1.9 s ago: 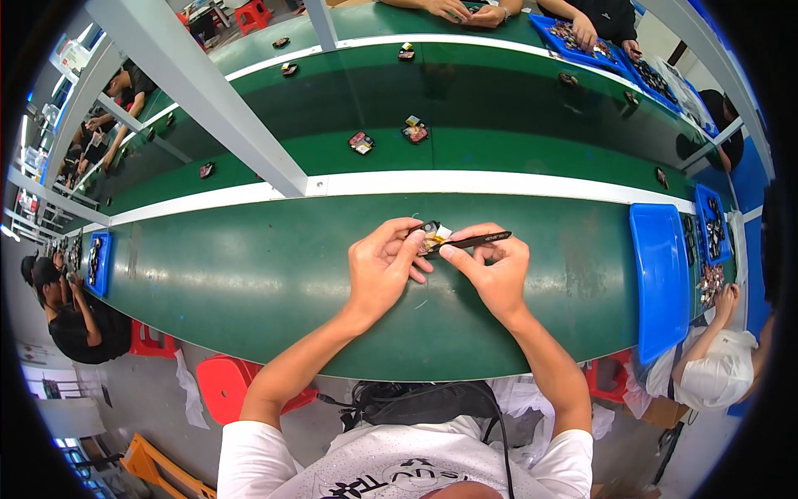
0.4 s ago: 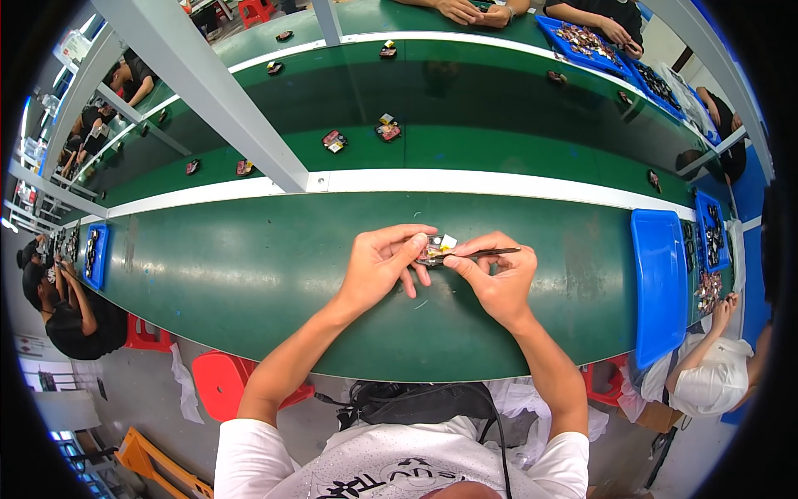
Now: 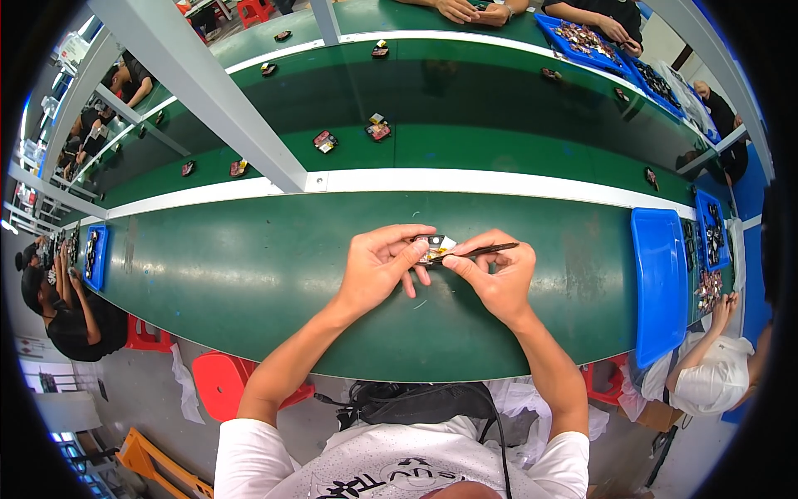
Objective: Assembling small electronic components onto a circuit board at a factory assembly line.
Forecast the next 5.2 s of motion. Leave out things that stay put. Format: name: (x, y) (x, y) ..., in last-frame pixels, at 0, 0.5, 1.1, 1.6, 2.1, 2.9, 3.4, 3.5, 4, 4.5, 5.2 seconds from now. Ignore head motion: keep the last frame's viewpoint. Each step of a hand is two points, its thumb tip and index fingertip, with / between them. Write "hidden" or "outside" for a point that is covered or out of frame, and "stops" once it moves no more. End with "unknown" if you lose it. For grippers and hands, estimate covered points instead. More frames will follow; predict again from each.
black tweezers: (479, 251) (481, 261) (493, 271) (514, 233) (499, 243) (510, 246) (509, 245) (509, 246) (512, 243) (516, 256) (517, 263)
small black circuit module with battery: (433, 248) (450, 246) (478, 251) (479, 143) (382, 136) stops
small black circuit module with battery: (378, 127) (378, 127) (378, 127) (378, 127) (357, 125) (470, 250) (474, 249) (475, 249) (484, 253) (487, 266) (492, 267)
left hand: (423, 244)/(433, 230) (429, 239)/(437, 225) (447, 243)/(452, 233) (455, 129)/(440, 121) (358, 127)/(339, 133) (443, 239)/(443, 228) (449, 243)/(451, 230) (450, 243)/(452, 229) (454, 247)/(460, 231) (455, 247)/(465, 239) (458, 250)/(468, 240)
right hand: (449, 258)/(456, 250) (455, 264)/(463, 255) (464, 266)/(470, 264) (490, 234)/(500, 223) (478, 246)/(488, 236) (479, 252)/(486, 247) (481, 251)/(491, 243) (481, 251)/(491, 243) (484, 252)/(493, 244) (485, 263)/(492, 257) (486, 268)/(495, 261)

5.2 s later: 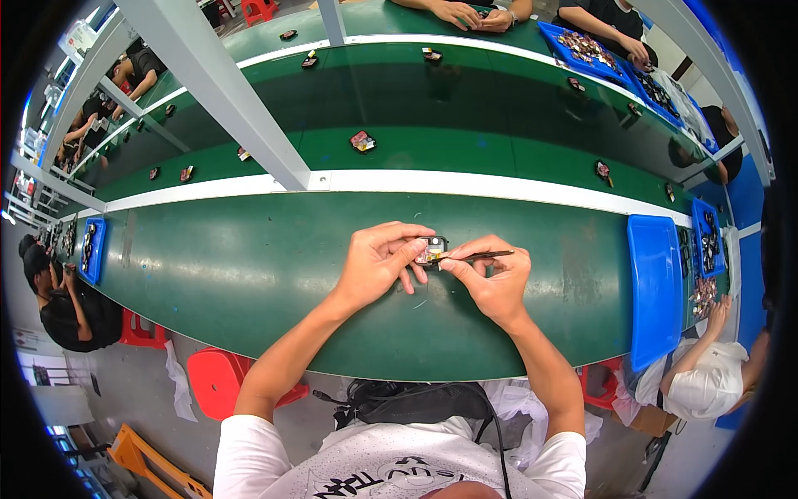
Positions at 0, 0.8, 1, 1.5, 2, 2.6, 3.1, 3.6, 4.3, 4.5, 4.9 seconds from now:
black tweezers: (476, 256) (474, 260) (475, 264) (475, 279) (470, 262) (448, 266) (449, 265) (451, 263) (473, 236) stops
small black circuit module with battery: (431, 251) (432, 250) (435, 251) (437, 251) (423, 205) (345, 146) stops
small black circuit module with battery: (602, 171) (602, 171) (602, 171) (602, 171) (602, 171) (602, 171) (581, 167) (557, 177) (421, 238) stops
left hand: (421, 242)/(432, 234) (423, 239)/(431, 232) (425, 241)/(435, 233) (433, 250)/(440, 236) (423, 205)/(421, 195) (500, 135)/(494, 136) (559, 161)/(559, 154) (510, 162)/(509, 153) (409, 226)/(411, 221) stops
right hand: (447, 259)/(455, 253) (449, 264)/(457, 255) (449, 265)/(457, 260) (456, 272)/(454, 274) (456, 256)/(458, 257) (435, 262)/(442, 260) (442, 261)/(447, 256) (436, 261)/(444, 256) (449, 239)/(457, 234) stops

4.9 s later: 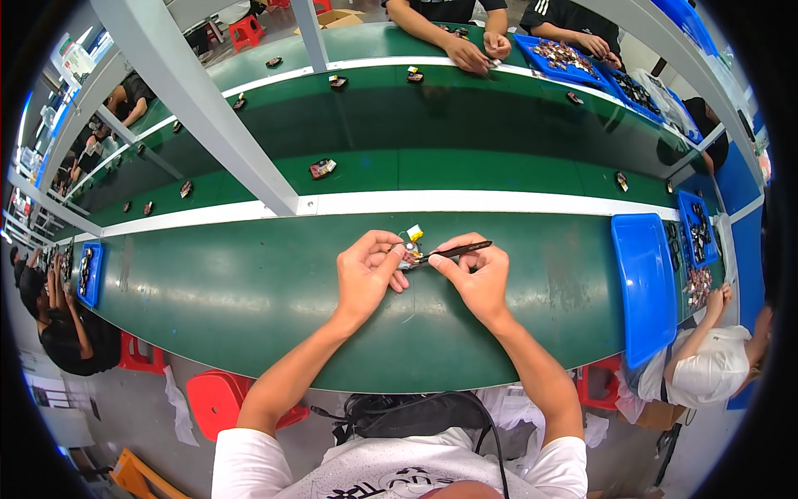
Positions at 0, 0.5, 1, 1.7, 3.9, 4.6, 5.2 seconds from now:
black tweezers: (458, 251) (459, 249) (455, 252) (461, 247) (457, 262) (452, 267) (440, 288)
right hand: (434, 256)/(441, 249) (434, 258)/(441, 252) (431, 261)/(438, 253) (438, 256)/(444, 247) (428, 264)/(436, 259) (426, 268)/(435, 262) (420, 277)/(418, 278)

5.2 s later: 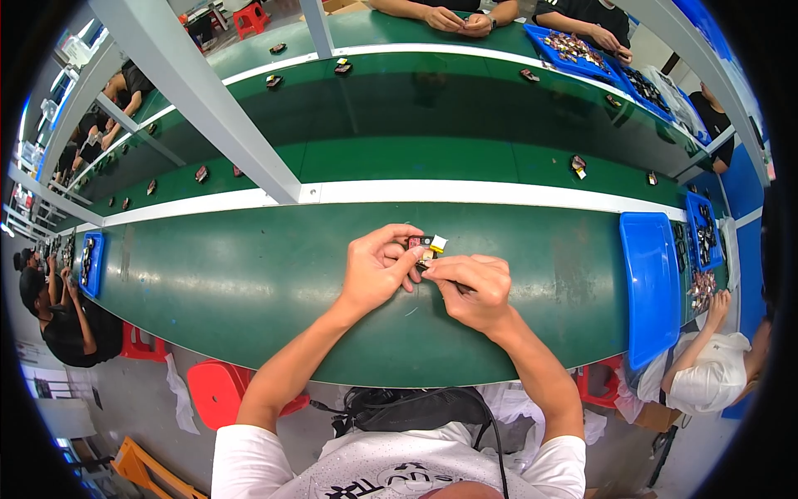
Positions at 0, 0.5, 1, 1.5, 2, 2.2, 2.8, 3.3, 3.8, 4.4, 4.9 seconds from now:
black tweezers: (455, 282) (461, 244) (477, 237) (476, 250) (475, 251) (480, 256) (483, 254) (490, 255) (493, 255) (500, 254) (504, 257)
small black circuit module with battery: (425, 251) (425, 181) (398, 146) stops
left hand: (421, 251)/(423, 235) (415, 178)/(415, 169) (415, 219)/(418, 200) (440, 253)/(444, 248) (439, 254)/(445, 248) (445, 256)/(452, 250) (447, 248)/(456, 239) (459, 251)/(467, 242) (461, 251)/(470, 243) (470, 253)/(476, 245) (474, 257)/(483, 246)
right hand: (435, 270)/(433, 272) (447, 244)/(453, 243) (461, 235)/(467, 233) (454, 252)/(463, 248) (458, 255)/(469, 249) (463, 259)/(474, 254) (470, 255)/(481, 250) (481, 257)/(491, 251) (482, 259)/(494, 253) (490, 257)/(499, 249) (496, 259)/(505, 251)

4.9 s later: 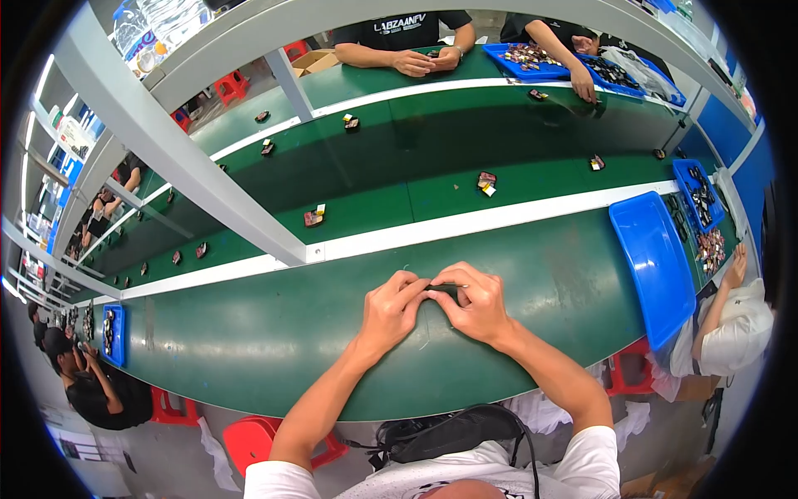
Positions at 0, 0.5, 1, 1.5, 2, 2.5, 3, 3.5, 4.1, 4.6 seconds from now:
black tweezers: (443, 288) (443, 287) (441, 289) (442, 283) (446, 278) (455, 281) (454, 283) (467, 275) (485, 276) (478, 281)
small black circuit module with battery: (486, 183) (486, 183) (486, 183) (486, 183) (486, 183) (453, 190) (431, 210) (411, 275) (436, 289) (438, 289)
left hand: (422, 291)/(426, 281) (422, 291)/(426, 281) (422, 292)/(425, 283) (417, 286)/(422, 270) (404, 213)/(409, 207) (445, 185)/(449, 179) (408, 197)/(407, 197) (395, 271)/(396, 262) (425, 290)/(428, 275) (427, 292)/(430, 276)
right hand: (436, 291)/(441, 283) (436, 291)/(441, 283) (436, 291)/(438, 284) (436, 285)/(439, 279) (435, 284)/(441, 279) (445, 283)/(451, 276) (442, 289)/(448, 282) (447, 288)/(452, 279) (463, 288)/(469, 281) (458, 291)/(463, 285)

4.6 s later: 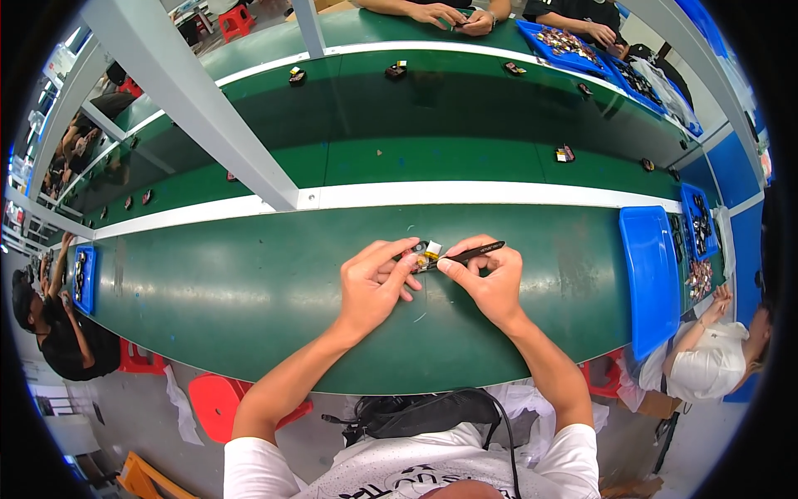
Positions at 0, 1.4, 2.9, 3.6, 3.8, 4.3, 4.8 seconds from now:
black tweezers: (468, 254) (471, 264) (463, 272) (443, 291) (440, 284) (459, 258) (441, 258)
small black circuit module with battery: (425, 257) (425, 262) (416, 262) (421, 265) (428, 262) (405, 203) (382, 149)
small black circuit module with battery: (564, 155) (564, 155) (564, 155) (564, 155) (564, 155) (564, 155) (482, 139)
left hand: (411, 259)/(417, 241) (412, 256)/(426, 244) (414, 257)/(425, 243) (411, 263)/(416, 250) (410, 251)/(414, 241) (396, 114)/(382, 110) (477, 136)/(486, 136)
right hand: (444, 262)/(450, 256) (441, 269)/(447, 263) (437, 275)/(444, 270) (429, 286)/(426, 285) (429, 274)/(428, 273) (447, 251)/(455, 251) (434, 257)/(441, 254)

